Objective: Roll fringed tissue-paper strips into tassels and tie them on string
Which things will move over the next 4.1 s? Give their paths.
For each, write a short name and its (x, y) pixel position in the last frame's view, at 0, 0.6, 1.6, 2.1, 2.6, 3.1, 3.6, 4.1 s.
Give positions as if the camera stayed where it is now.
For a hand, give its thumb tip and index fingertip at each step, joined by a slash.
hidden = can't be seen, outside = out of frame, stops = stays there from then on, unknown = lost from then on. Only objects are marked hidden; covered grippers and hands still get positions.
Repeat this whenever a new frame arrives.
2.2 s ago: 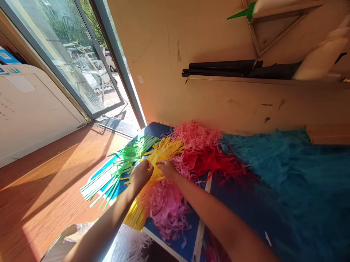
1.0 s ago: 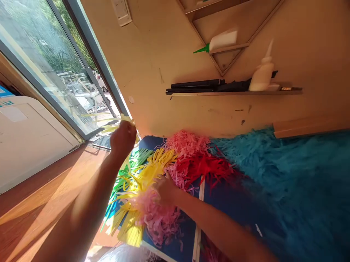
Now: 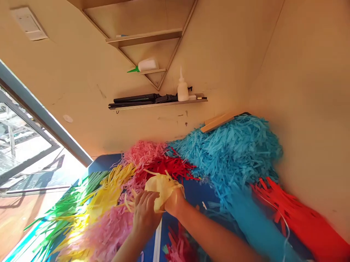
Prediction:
yellow fringed tissue-paper strip: (160, 189) (179, 200) (186, 204) (183, 205) (184, 205) (182, 202) stops
left hand: (159, 201)/(160, 196) (180, 212)/(186, 209) (181, 212)/(182, 214) (174, 202)/(172, 207) (174, 203)/(171, 206) (178, 211)/(180, 208) (174, 207)/(176, 207) (175, 199)/(172, 205)
right hand: (162, 181)/(152, 186) (214, 171)/(208, 167) (193, 209)/(191, 210) (192, 198)/(194, 203) (192, 198)/(197, 202) (193, 207)/(187, 202) (193, 201)/(191, 202) (191, 195)/(193, 197)

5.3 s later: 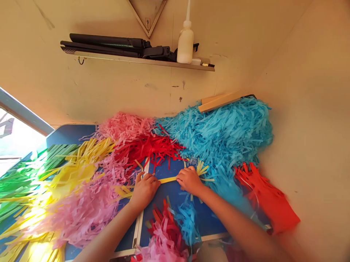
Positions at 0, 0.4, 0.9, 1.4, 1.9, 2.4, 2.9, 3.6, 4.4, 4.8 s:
yellow fringed tissue-paper strip: (168, 180) (168, 180) (168, 180) (166, 180) (167, 180) (169, 182) (169, 181) (168, 179) (180, 218) (174, 221)
left hand: (159, 183)/(160, 184) (158, 180)/(156, 183) (161, 182)/(165, 183) (165, 180)/(163, 182) (164, 180)/(164, 183) (159, 182)/(157, 184) (160, 179)/(163, 180) (167, 181)/(166, 183) (170, 196)/(174, 196) (169, 203)/(174, 203)
right hand: (177, 179)/(177, 181) (178, 177)/(179, 179) (173, 178)/(173, 179) (168, 178)/(170, 180) (170, 178)/(171, 181) (180, 178)/(181, 180) (180, 176)/(179, 177) (170, 178)/(171, 181) (175, 192)/(177, 194) (174, 201)/(175, 199)

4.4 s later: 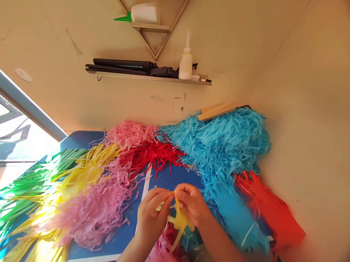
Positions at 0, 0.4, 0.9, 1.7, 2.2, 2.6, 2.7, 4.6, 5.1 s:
yellow fringed tissue-paper strip: (178, 217) (173, 218) (147, 211) (159, 229) (163, 226) (166, 215) (166, 215) (165, 213) (171, 230)
green fringed tissue-paper strip: hidden hidden hidden hidden hidden (130, 161) (110, 148) hidden hidden
white string: (249, 232) (249, 232) (249, 232) (249, 232) (249, 232) (249, 232) (249, 232) (251, 214) (184, 204)
left hand: (170, 196)/(174, 196) (169, 203)/(174, 202) (140, 186)/(139, 188) (174, 196)/(175, 201) (176, 204)/(178, 202) (175, 205)/(175, 203) (177, 207)/(177, 202) (175, 196)/(168, 201) (179, 204)/(179, 210)
right hand: (175, 192)/(176, 196) (173, 199)/(175, 199) (188, 171)/(186, 171) (177, 198)/(178, 197) (180, 203)/(180, 200) (180, 207)/(180, 199) (180, 206)/(179, 205) (250, 178)/(247, 182) (178, 191)/(179, 196)

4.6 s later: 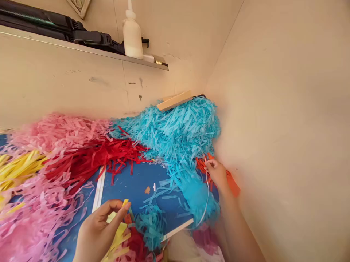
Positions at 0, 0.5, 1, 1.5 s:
yellow fringed tissue-paper strip: (118, 229) (122, 251) (112, 246) (115, 254)
white string: (208, 193) (130, 218) (145, 223) (144, 221)
left hand: (130, 204)/(124, 212) (132, 215)/(134, 220) (115, 214)/(117, 210) (127, 217)/(127, 216)
right hand: (206, 162)/(204, 166) (132, 199)/(134, 203) (131, 211)/(133, 219) (130, 216)/(129, 208)

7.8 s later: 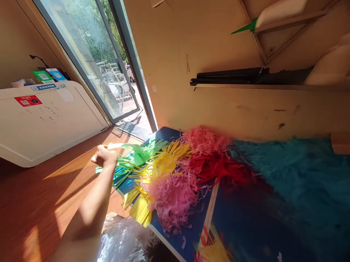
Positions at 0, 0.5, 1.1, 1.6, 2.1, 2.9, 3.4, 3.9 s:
left hand: (113, 147)/(106, 147) (77, 129)/(72, 126) (188, 139)/(188, 142) (218, 170)/(220, 169) (218, 200)/(233, 197) (240, 224)/(242, 228) (237, 215)/(231, 217) (236, 215)/(229, 216)

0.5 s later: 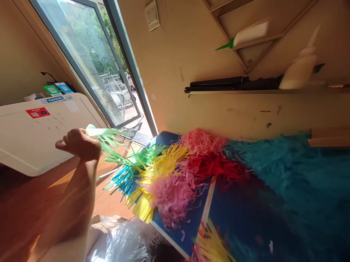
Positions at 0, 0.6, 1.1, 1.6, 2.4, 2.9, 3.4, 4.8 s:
left hand: (87, 134)/(83, 132) (183, 139)/(184, 142) (208, 165)/(211, 164) (211, 193)/(225, 190) (234, 217)/(237, 220) (232, 208)/(227, 211) (231, 209)/(225, 210) (233, 214)/(233, 211)

